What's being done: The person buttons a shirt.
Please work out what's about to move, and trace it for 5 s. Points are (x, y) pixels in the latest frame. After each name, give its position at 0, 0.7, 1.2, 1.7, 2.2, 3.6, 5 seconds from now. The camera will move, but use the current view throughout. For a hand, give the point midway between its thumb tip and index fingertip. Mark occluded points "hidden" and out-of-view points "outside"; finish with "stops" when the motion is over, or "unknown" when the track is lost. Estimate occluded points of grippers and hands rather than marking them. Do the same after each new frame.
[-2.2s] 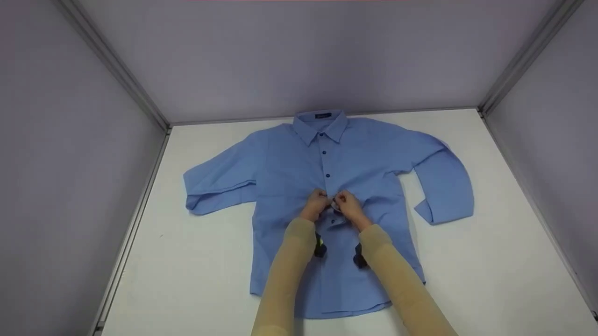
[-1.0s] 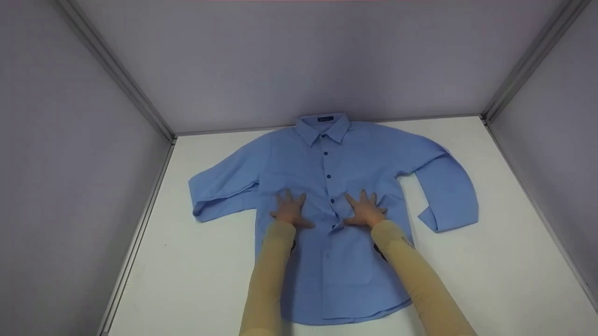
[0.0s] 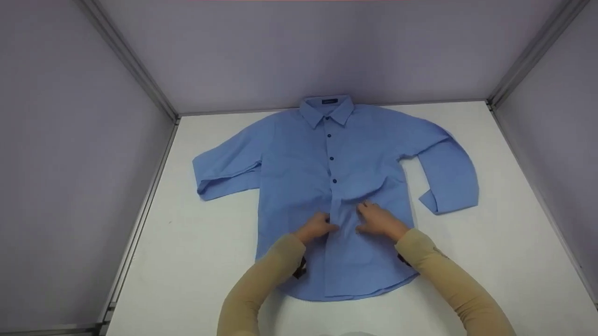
left hand: (338, 227) (329, 221) (259, 214) (259, 223) (257, 218) (255, 241) (336, 209)
right hand: (355, 222) (356, 219) (411, 219) (415, 214) (411, 208) (422, 225) (345, 217)

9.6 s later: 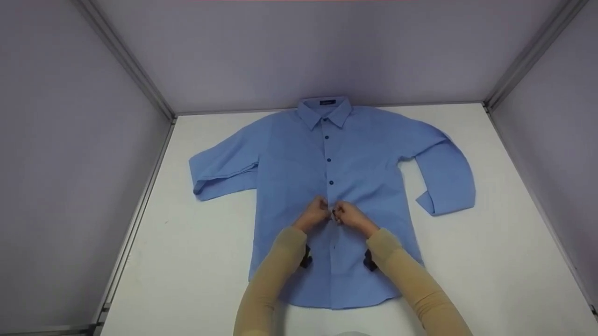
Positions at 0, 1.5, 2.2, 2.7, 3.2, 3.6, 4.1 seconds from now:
left hand: (326, 210) (332, 241) (334, 248) stops
right hand: (334, 213) (340, 238) (344, 246) (343, 245) (341, 244) (340, 245) (338, 249)

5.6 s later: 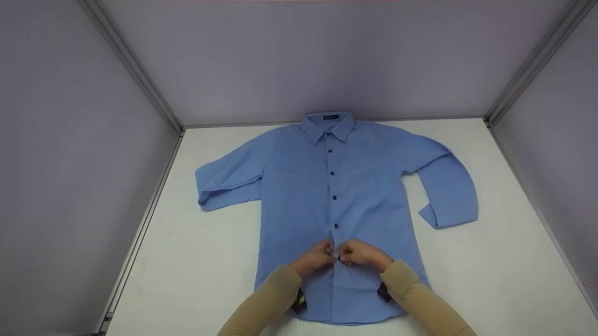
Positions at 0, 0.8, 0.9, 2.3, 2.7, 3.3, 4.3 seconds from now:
left hand: (332, 256) (338, 264) (337, 265) (261, 234) (262, 237) (266, 225) (265, 212)
right hand: (341, 261) (340, 261) (340, 261) (413, 226) (403, 211) (378, 201) unknown

